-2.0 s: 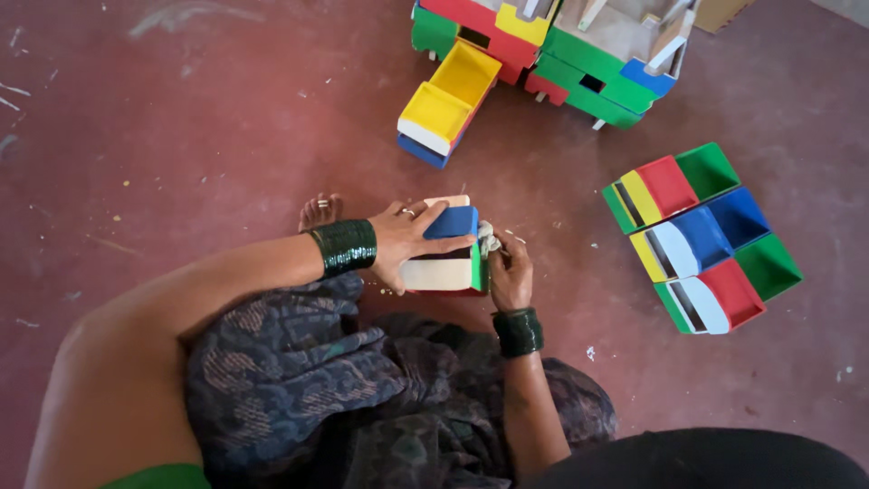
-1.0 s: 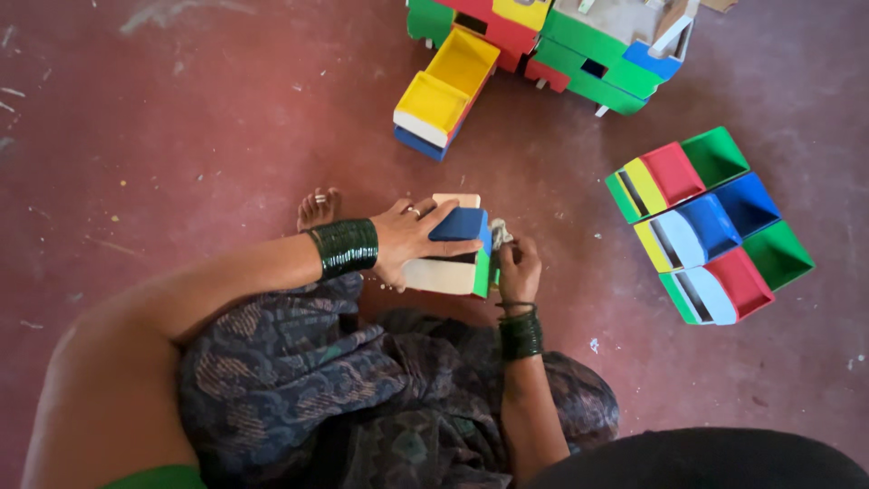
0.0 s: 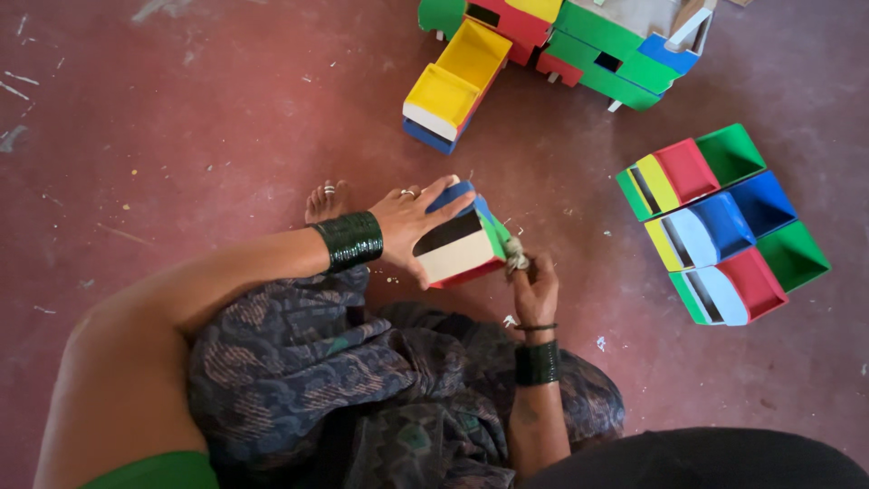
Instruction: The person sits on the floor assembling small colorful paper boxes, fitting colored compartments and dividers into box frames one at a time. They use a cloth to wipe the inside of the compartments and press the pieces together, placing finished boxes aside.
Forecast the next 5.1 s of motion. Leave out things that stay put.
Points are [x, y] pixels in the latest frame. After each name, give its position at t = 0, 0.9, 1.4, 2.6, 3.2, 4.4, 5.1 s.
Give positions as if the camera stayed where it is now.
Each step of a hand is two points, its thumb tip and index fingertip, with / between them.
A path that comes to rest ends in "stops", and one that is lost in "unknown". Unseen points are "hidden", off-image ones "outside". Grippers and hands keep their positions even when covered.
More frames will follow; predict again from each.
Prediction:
blue, white and green wooden toy truck: [458, 238] [468, 214] [474, 232] [466, 210] [465, 213] [449, 205] [460, 197]
off-white wiping cloth: [516, 257] [501, 267] [534, 248] [479, 264] [482, 252] [512, 193] [505, 203]
left hand: [421, 289]/[474, 191] [463, 259]/[461, 161] [449, 257]/[472, 168] [447, 239]/[475, 153] [432, 258]/[475, 163] [451, 249]/[480, 146] [472, 246]/[504, 140]
right hand: [518, 265]/[519, 250] [515, 273]/[506, 258] [526, 249]/[532, 234] [495, 240]/[483, 231] [480, 255]/[479, 243] [525, 196]/[528, 173] [495, 235]/[507, 204]

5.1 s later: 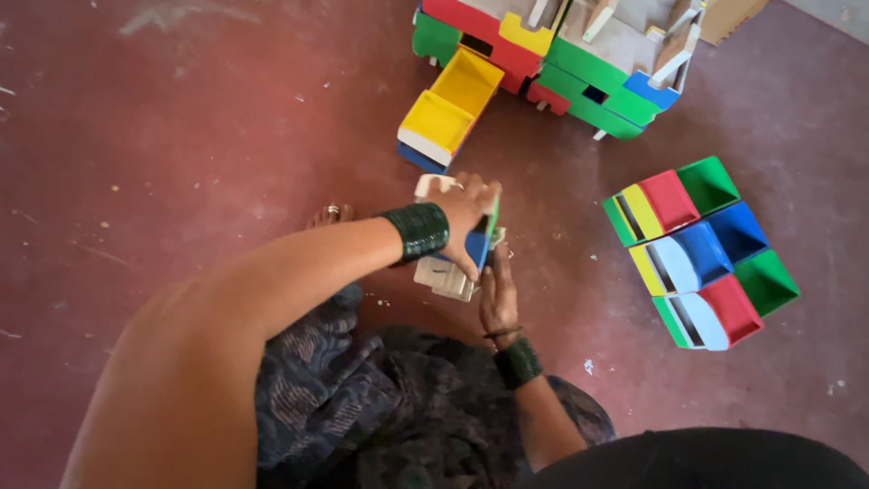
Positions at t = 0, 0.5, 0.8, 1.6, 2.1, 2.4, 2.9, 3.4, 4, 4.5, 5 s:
blue, white and green wooden toy truck: [455, 235] [437, 234] [436, 229] [433, 229] [449, 236] [452, 232] [445, 228] [446, 227] [449, 222] [442, 217] [434, 226]
off-white wiping cloth: [497, 239] [475, 242] [484, 246] [478, 261] [508, 229] [465, 253] [470, 257] [478, 250] [478, 247] [502, 243] [486, 246]
left hand: [465, 282]/[497, 182] [446, 277]/[452, 173] [444, 265]/[433, 164] [448, 264]/[435, 160] [462, 232]/[460, 163] [460, 228]/[454, 160] [450, 225]/[445, 158] [442, 260]/[443, 160] [448, 249]/[439, 152] [438, 242]/[438, 145] [422, 254]/[444, 154]
right hand: [487, 270]/[498, 240] [474, 272]/[474, 242] [479, 260]/[487, 233] [492, 259]/[491, 242] [497, 262]/[502, 238] [447, 291]/[440, 268] [474, 279]/[474, 260] [448, 280]/[466, 248] [445, 283]/[465, 251] [512, 262]/[504, 251] [501, 259]/[489, 243]

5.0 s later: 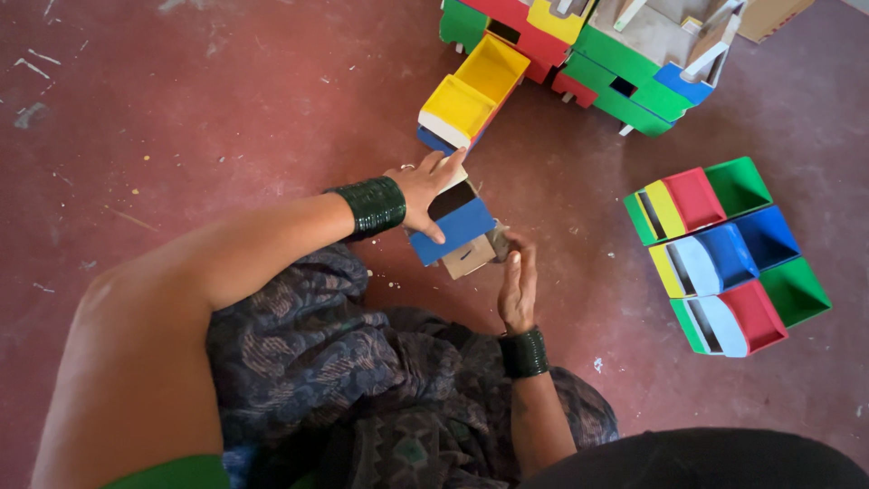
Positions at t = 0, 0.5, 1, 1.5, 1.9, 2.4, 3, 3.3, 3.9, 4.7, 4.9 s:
blue, white and green wooden toy truck: [449, 217] [441, 217] [440, 217] [440, 208] [437, 207] [438, 204] [434, 204] [427, 202] [434, 200] stops
off-white wiping cloth: [501, 240] [482, 253] [481, 246] [511, 238] [484, 240] [468, 256] [438, 270] [492, 234] [458, 266] [458, 256] [450, 254]
left hand: [436, 244]/[464, 145] [440, 256]/[457, 145] [440, 254]/[453, 144] [445, 235]/[438, 131] [446, 239]/[437, 134] [442, 229]/[426, 130] [441, 224]/[417, 127] [432, 226]/[416, 129] [440, 218]/[409, 127] [447, 213]/[402, 124] [447, 211]/[402, 123]
right hand: [515, 254]/[504, 237] [479, 267]/[483, 241] [479, 267]/[477, 236] [527, 253]/[521, 236] [480, 256]/[483, 230] [456, 263]/[461, 237] [445, 268]/[443, 257] [516, 235]/[499, 230] [456, 260]/[454, 248] [455, 262]/[456, 244] [453, 270]/[449, 247]

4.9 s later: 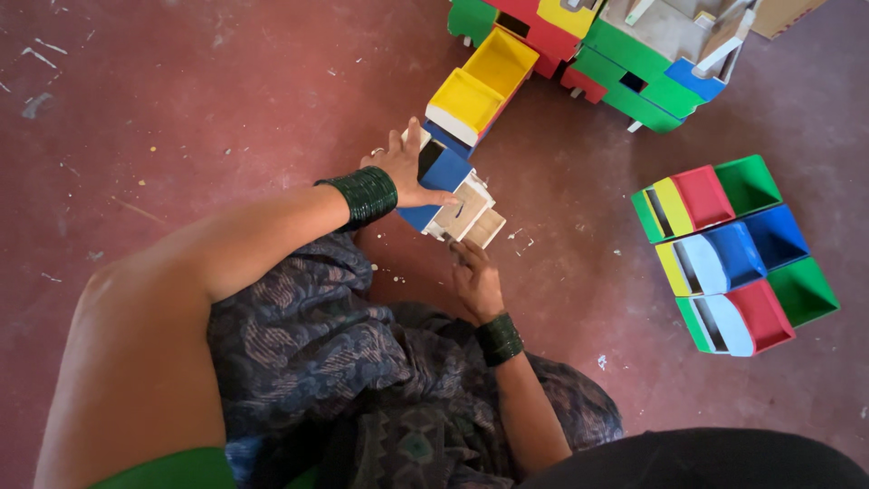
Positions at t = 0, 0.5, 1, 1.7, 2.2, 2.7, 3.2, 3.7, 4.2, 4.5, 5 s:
blue, white and green wooden toy truck: [443, 189] [445, 187] [451, 186] [452, 183] [456, 184] [477, 197] [474, 198] stops
off-white wiping cloth: [455, 249] [458, 243] [469, 243] [466, 238] [459, 239] [489, 249] [500, 242] [522, 234] [492, 239] [487, 238] [492, 243]
left hand: [452, 206]/[409, 118] [452, 197]/[420, 116] [455, 198]/[428, 121] [452, 194]/[426, 123] [457, 196]/[431, 126] [474, 216]/[459, 141] [455, 247]/[466, 145] [444, 243]/[466, 146] [440, 242]/[461, 145] [434, 235]/[457, 142] [439, 240]/[465, 146]
right hand: [458, 264]/[454, 242] [457, 264]/[463, 237] [470, 251]/[477, 241] [464, 254]/[473, 231] [453, 253]/[465, 229] [490, 244]/[495, 232] [500, 245]/[509, 232] [525, 237]/[530, 230] [487, 250]/[495, 241] [483, 245]/[494, 233] [489, 247]/[501, 246]

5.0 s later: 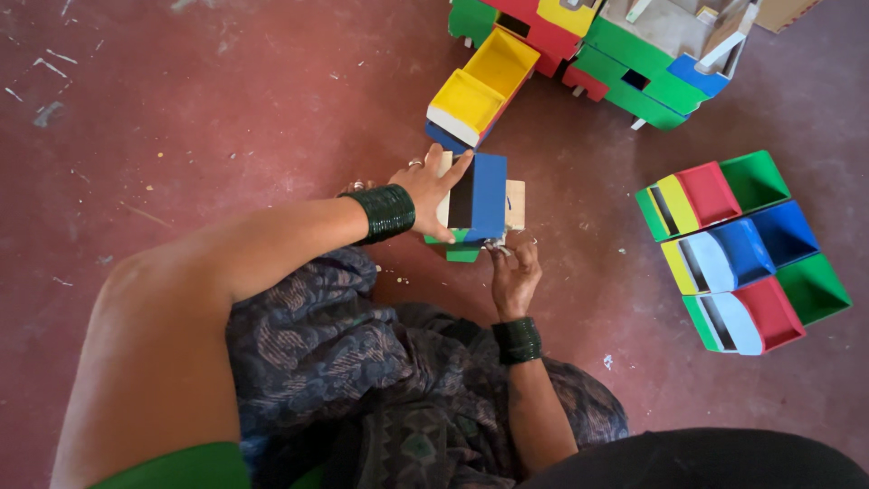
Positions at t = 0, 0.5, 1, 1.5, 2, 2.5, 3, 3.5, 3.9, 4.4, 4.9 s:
blue, white and green wooden toy truck: [474, 202] [463, 202] [472, 217] [474, 220] [475, 220] [466, 218] [469, 218] [450, 219] stops
off-white wiping cloth: [497, 246] [557, 232] [538, 225] [517, 232] [513, 235] [542, 234] [486, 272] [506, 260] [496, 243] [504, 235] [506, 243]
left hand: [444, 244]/[468, 149] [424, 239]/[461, 148] [422, 250]/[483, 168] [426, 249]/[491, 173] [425, 248]/[491, 175] [404, 241]/[478, 172] [469, 255]/[486, 170] [447, 238]/[464, 171] [446, 233]/[459, 167] [446, 235]/[461, 169] [449, 228]/[457, 163]
right hand: [494, 249]/[507, 248] [558, 243]/[565, 234] [537, 243]/[539, 233] [499, 259]/[495, 249] [496, 253]/[495, 242] [557, 244]/[539, 234] [503, 250]/[488, 243] [511, 252]/[508, 255] [488, 251]/[492, 234] [507, 244]/[507, 243] [527, 236]/[501, 249]

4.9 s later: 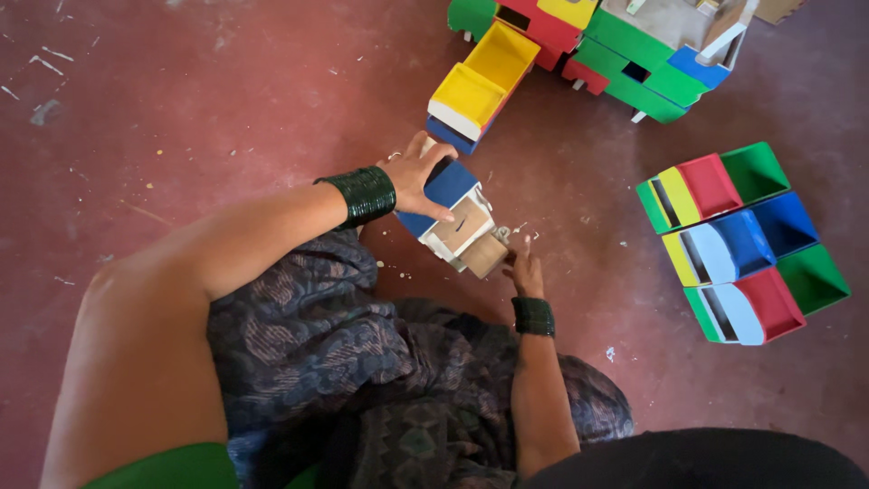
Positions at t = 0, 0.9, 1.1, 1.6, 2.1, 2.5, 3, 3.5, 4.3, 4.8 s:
off-white wiping cloth: [504, 238] [500, 223] [484, 254] [474, 261] [451, 235] [446, 238] [459, 247] [448, 251] [445, 255] [527, 282]
left hand: [446, 222]/[453, 156] [454, 214]/[449, 148] [460, 222]/[461, 152] [454, 216]/[455, 148] [457, 203]/[439, 136] [463, 211]/[448, 141] [466, 209]/[453, 140] [464, 207]/[443, 139] [463, 197]/[432, 142] [461, 196]/[428, 145]
right hand: [525, 230]/[499, 244] [493, 247]/[495, 232] [468, 260]/[474, 250] [466, 259]/[467, 238] [454, 262]/[450, 243] [447, 269]/[441, 240] [475, 262]/[468, 250] [468, 260]/[473, 242] [453, 263]/[457, 261] [578, 252]/[570, 248]

